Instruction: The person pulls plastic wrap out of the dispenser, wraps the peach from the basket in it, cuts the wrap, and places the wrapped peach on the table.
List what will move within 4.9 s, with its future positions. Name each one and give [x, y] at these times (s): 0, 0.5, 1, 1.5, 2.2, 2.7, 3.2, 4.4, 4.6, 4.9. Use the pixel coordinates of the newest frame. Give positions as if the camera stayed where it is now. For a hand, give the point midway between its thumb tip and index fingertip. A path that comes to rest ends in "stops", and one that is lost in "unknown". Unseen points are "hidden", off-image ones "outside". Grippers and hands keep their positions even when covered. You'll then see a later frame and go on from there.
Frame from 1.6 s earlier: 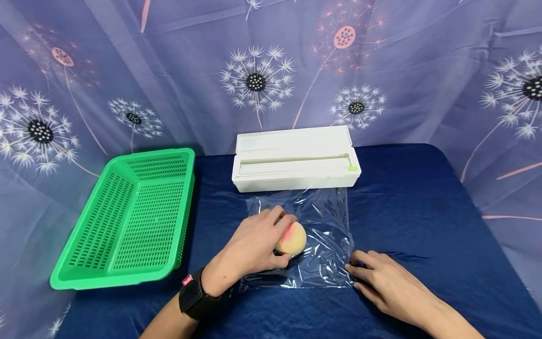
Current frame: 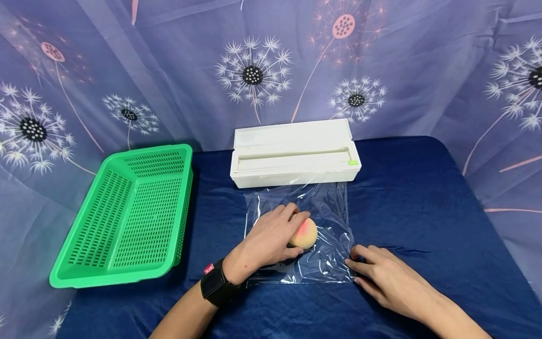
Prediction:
clear plastic wrap sheet: [307, 234] [307, 234] [307, 234] [307, 234] [298, 233] [298, 230] [297, 226] [299, 217] stops
left hand: [309, 232] [300, 247] [299, 281] [295, 274] [295, 273] [295, 262] [298, 250] [299, 225] stops
right hand: [351, 272] [352, 272] [351, 273] [351, 272] [351, 272] [351, 273] [349, 270] [355, 249] [356, 246] [356, 240]

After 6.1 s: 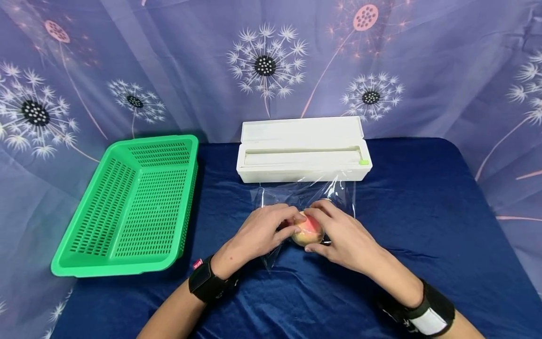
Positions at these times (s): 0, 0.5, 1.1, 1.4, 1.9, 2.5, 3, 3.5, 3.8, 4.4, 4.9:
left hand: [304, 228] [302, 227] [312, 263] [313, 283] [287, 247] [280, 236] [300, 244] [307, 236] [309, 236] [310, 230] [310, 225]
right hand: [308, 231] [305, 227] [306, 227] [305, 227] [305, 227] [306, 227] [307, 224] [309, 221] [310, 219] [312, 213] [313, 209]

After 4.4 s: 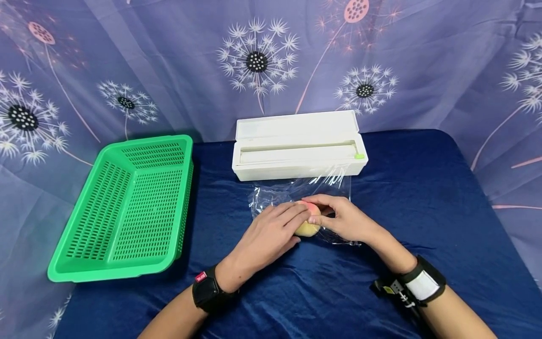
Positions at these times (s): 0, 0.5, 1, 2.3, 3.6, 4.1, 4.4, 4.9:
yellow-pink peach: [306, 218] [306, 217] [306, 216] [304, 212] [301, 210] stops
left hand: [307, 226] [307, 221] [308, 221] [306, 215] [304, 210] [303, 208] stops

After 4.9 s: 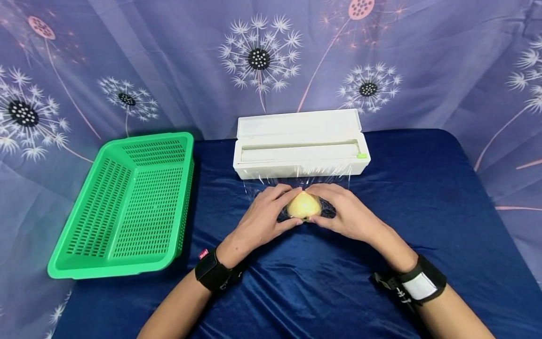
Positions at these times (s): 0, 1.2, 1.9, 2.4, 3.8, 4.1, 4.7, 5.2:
right hand: [309, 207] [311, 202] [310, 201] [310, 199] [313, 193] [313, 194] [310, 195] [309, 201]

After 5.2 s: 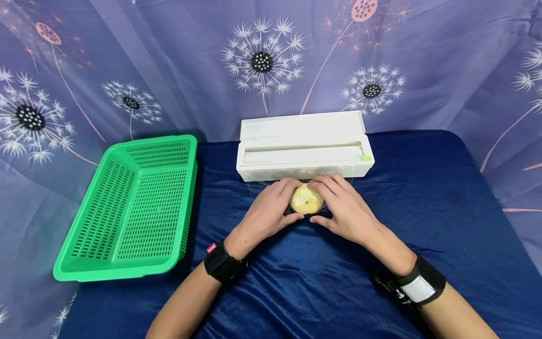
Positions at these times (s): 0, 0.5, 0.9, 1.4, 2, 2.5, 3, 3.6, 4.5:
left hand: [306, 201] [305, 200] [305, 198] [305, 195] stops
right hand: [312, 204] [313, 200] [314, 198] [314, 195] [316, 192] [316, 190] [316, 189] [315, 190] [314, 194]

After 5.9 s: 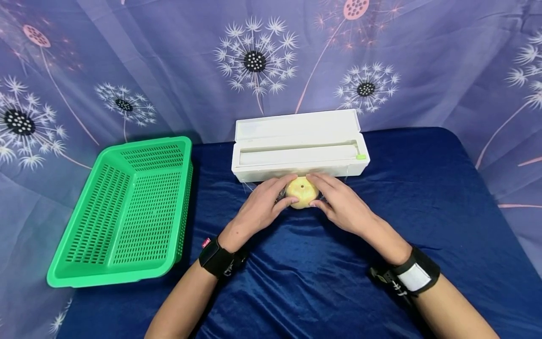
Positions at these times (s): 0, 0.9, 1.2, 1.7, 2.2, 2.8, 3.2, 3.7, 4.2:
left hand: [299, 188] [299, 188] [299, 188] [299, 187] [304, 199] [300, 199] stops

